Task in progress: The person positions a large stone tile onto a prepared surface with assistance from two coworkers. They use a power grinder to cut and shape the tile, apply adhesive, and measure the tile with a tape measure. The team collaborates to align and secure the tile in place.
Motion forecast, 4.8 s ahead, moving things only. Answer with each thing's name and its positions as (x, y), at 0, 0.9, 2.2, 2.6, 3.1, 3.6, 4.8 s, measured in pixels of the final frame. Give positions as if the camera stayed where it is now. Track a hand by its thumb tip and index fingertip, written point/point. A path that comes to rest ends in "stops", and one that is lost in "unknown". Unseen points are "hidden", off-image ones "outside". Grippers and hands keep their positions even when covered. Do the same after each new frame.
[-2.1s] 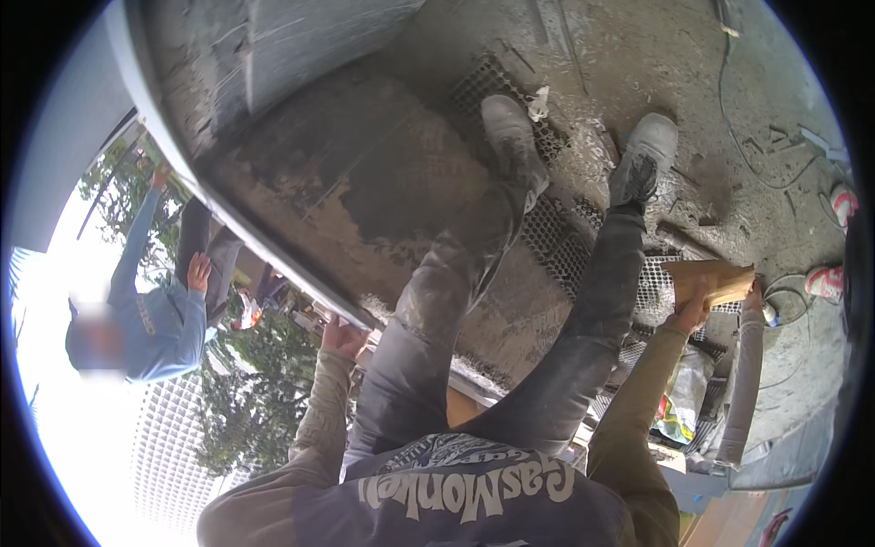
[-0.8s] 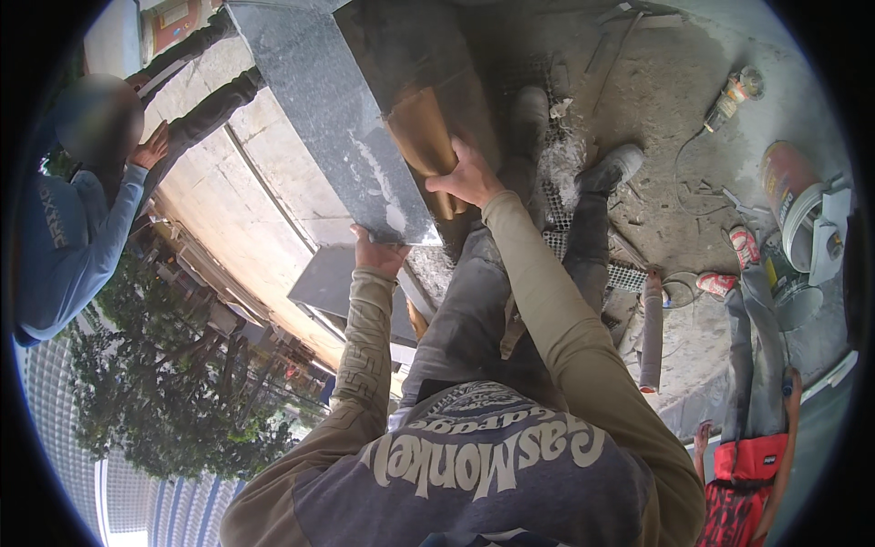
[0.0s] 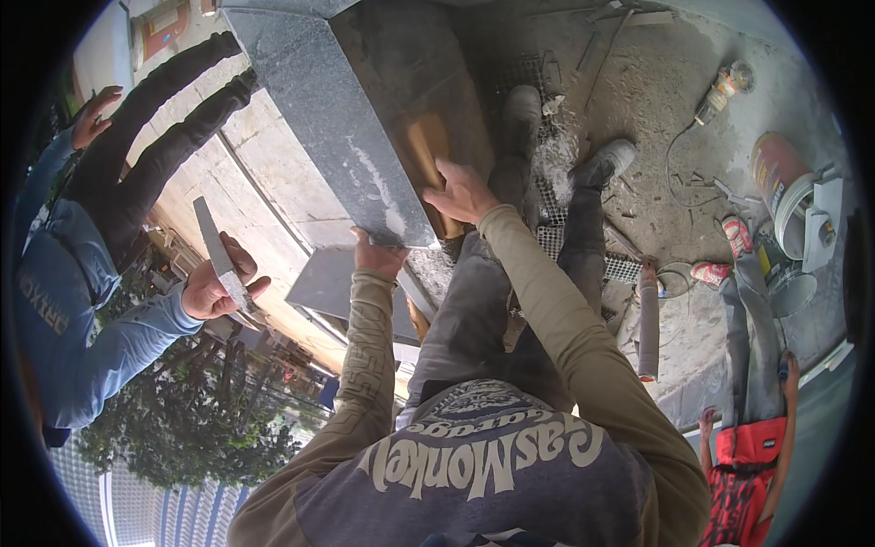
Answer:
folded brown cardboard piece: (433, 167) (430, 170) (441, 186) (435, 176) (427, 208) (441, 183) hidden
large gray stone slab: (342, 137) (353, 142) (379, 101) (376, 101) (376, 120) (380, 104) (423, 121)
left hand: (349, 223)/(385, 219) (351, 231)/(382, 220) (378, 225)/(404, 210) (383, 208)/(402, 196) (388, 217)/(411, 197) (378, 218)/(396, 194) (399, 204)/(432, 187)
right hand: (424, 195)/(433, 171) (432, 160)/(439, 144) (407, 175)/(426, 141) (404, 166)/(419, 133) (404, 178)/(412, 141) (429, 142)/(441, 130) (177, 113)/(200, 67)

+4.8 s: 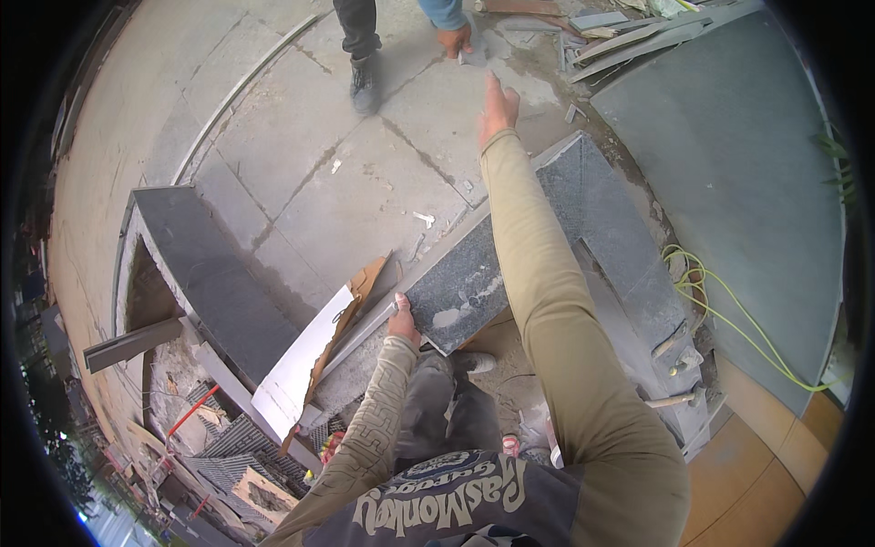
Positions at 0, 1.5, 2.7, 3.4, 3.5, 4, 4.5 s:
large gray stone slab: (472, 273) (452, 229) (453, 231) (481, 240) (482, 239) (486, 240) (490, 253)
small gray tile piece: hidden (512, 266) (475, 271) hidden hidden hidden hidden
left hand: (396, 291)/(411, 300) (384, 282)/(399, 285) (374, 286)/(395, 290) (373, 286)/(400, 290) (372, 287)/(398, 289) (390, 286)/(403, 290) (396, 296)/(398, 301)
right hand: (490, 74)/(511, 87) (559, 272)/(549, 269) (517, 259)/(516, 243) (508, 258)/(517, 255) (508, 257)/(516, 254) (511, 258)/(519, 255) (517, 260)/(529, 264)

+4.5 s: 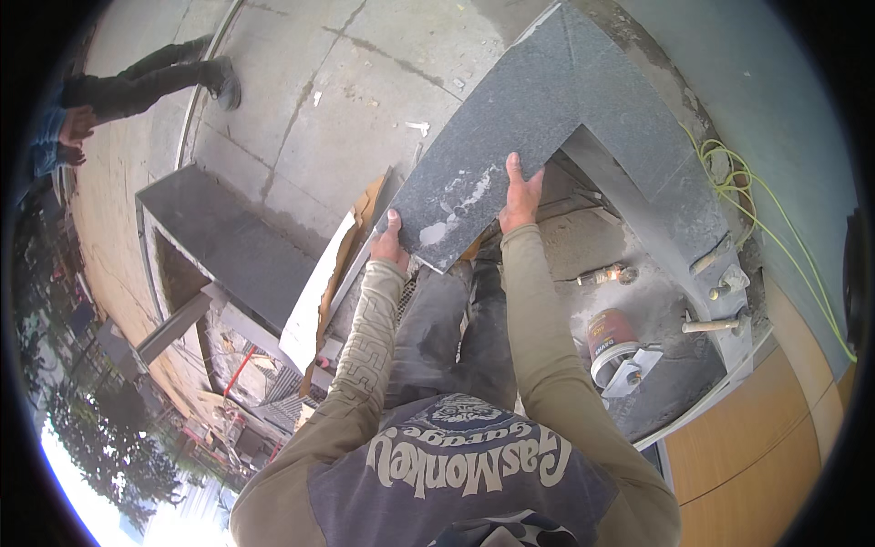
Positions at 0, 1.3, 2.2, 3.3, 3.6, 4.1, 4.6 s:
large gray stone slab: (485, 150) (486, 137) (401, 105) (456, 126) (476, 132) (486, 135) (485, 139)
orange angle grinder: (607, 275) (607, 275) (612, 278) (606, 330) (623, 357) (601, 371) (596, 382)
left hand: (390, 214)/(398, 217) (379, 202)/(400, 198) (357, 191)/(371, 200) (368, 195)/(384, 197) (380, 199)/(395, 201) (382, 187)/(388, 201) (382, 187)/(389, 206)
right hand: (512, 155)/(536, 159) (514, 165)/(528, 154) (574, 277)/(585, 285) (562, 346)/(574, 340) (554, 356)/(553, 347) (564, 359)/(559, 354) (568, 373)/(561, 371)

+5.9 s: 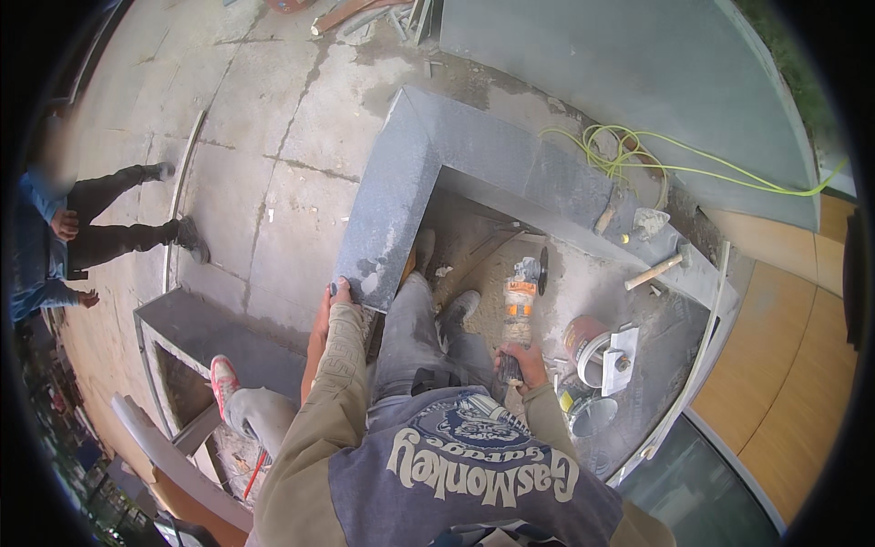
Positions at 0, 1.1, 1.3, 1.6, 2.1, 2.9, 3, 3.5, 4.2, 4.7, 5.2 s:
orange angle grinder: (518, 312) (519, 310) (519, 311) (520, 306) (520, 309) (502, 284) (507, 280) (533, 279) (470, 290) (475, 291) (541, 391)
left hand: (334, 276)/(342, 285) (352, 234)/(368, 214) (351, 234)/(367, 214) (340, 233)/(358, 216) (331, 229)/(358, 209) (516, 296)/(504, 287) (512, 295)/(501, 285) (489, 309)/(493, 312) (473, 283)/(476, 295) (484, 283)/(480, 296) (542, 395)/(534, 392)
right hand: (507, 345)/(505, 344) (510, 344)/(509, 342) (506, 343)/(503, 340) (508, 339)/(502, 336) (506, 341)/(501, 339) (481, 338)/(498, 320) (479, 330)/(503, 315) (502, 323)/(525, 311) (487, 391)/(491, 388) (461, 429)/(457, 429) (472, 418)/(467, 416)

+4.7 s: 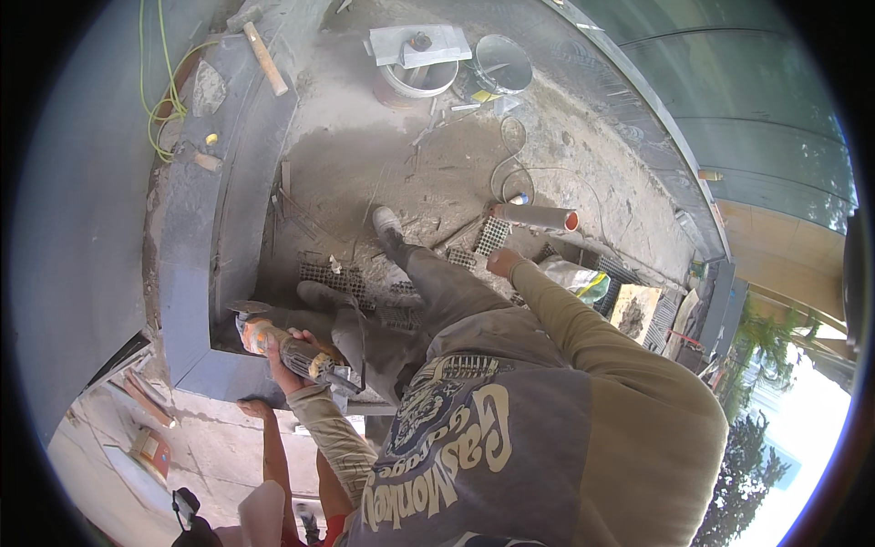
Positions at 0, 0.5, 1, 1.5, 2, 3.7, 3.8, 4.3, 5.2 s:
orange angle grinder: (280, 345) (399, 217) (471, 105) (462, 99) (467, 115) (548, 124) (564, 142) (569, 186) (604, 167)
blue and white extension cord socket: (518, 200) (518, 200) (518, 200) (521, 174) (510, 80) (603, 58) (612, 74) (607, 79) (642, 78)
blue and white grinder plug: hidden hidden hidden hidden hidden (540, 80) (554, 96) (552, 120) (600, 123)
left hand: (270, 340)/(287, 332) (404, 215)/(406, 218) (482, 113)/(468, 116) (476, 109)/(458, 111) (483, 124)/(472, 126) (577, 116)/(544, 104) (588, 127)/(556, 118) (583, 169)/(560, 160) (619, 160)/(588, 140)
right hand: (488, 262)/(492, 262) (494, 222)/(492, 226) (501, 205)/(499, 207) (511, 180)/(511, 184) (496, 91)/(494, 88) (577, 91)/(559, 78) (584, 109)/(566, 96) (586, 111)/(556, 86) (620, 100)/(600, 86)

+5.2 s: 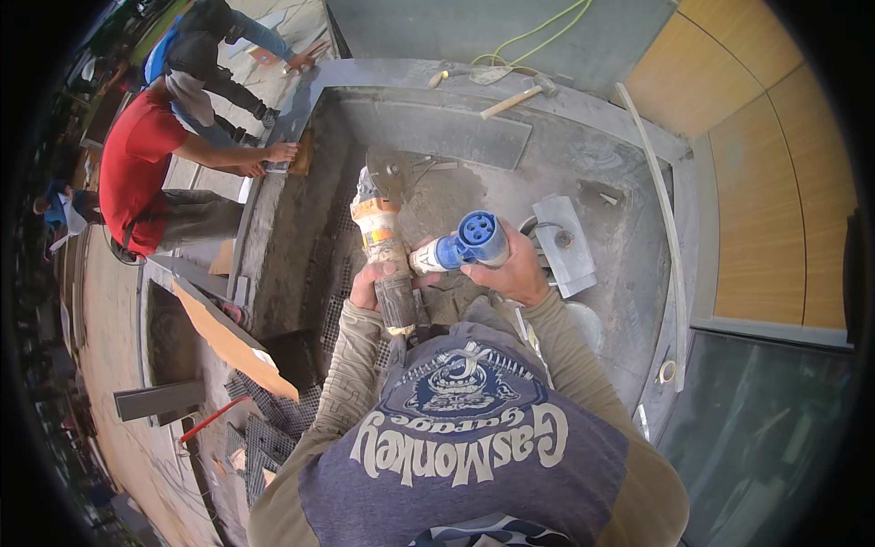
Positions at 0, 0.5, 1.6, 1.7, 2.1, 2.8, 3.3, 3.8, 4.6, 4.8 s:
orange angle grinder: (381, 243) (378, 241) (382, 245) (379, 248) (382, 247) (388, 254) (397, 250) (413, 241) (425, 195) (431, 212)
blue and white extension cord socket: (481, 238) (504, 246) (477, 279) (472, 279) (460, 279) (441, 283) (438, 285) (462, 280) (467, 255) (475, 261)
blue and white grinder plug: (435, 254) (436, 249) (430, 271) (426, 272) (423, 274) (419, 280) (421, 284) (441, 275) hidden hidden
left hand: (391, 264)/(416, 246) (385, 255)/(412, 237) (399, 272)/(411, 247) (397, 275)/(410, 250) (398, 276)/(410, 253) (393, 263)/(408, 259) (399, 262)/(414, 263) (418, 248)/(430, 250) (429, 202)/(441, 203) (435, 218)/(446, 221)
right hand: (465, 265)/(470, 232) (504, 275)/(518, 233) (477, 300)/(485, 276) (475, 299)/(484, 276) (463, 300)/(477, 286) (444, 296)/(464, 286) (437, 293)/(459, 291) (463, 291)/(477, 286) (463, 275)/(481, 255) (469, 275)/(481, 267)

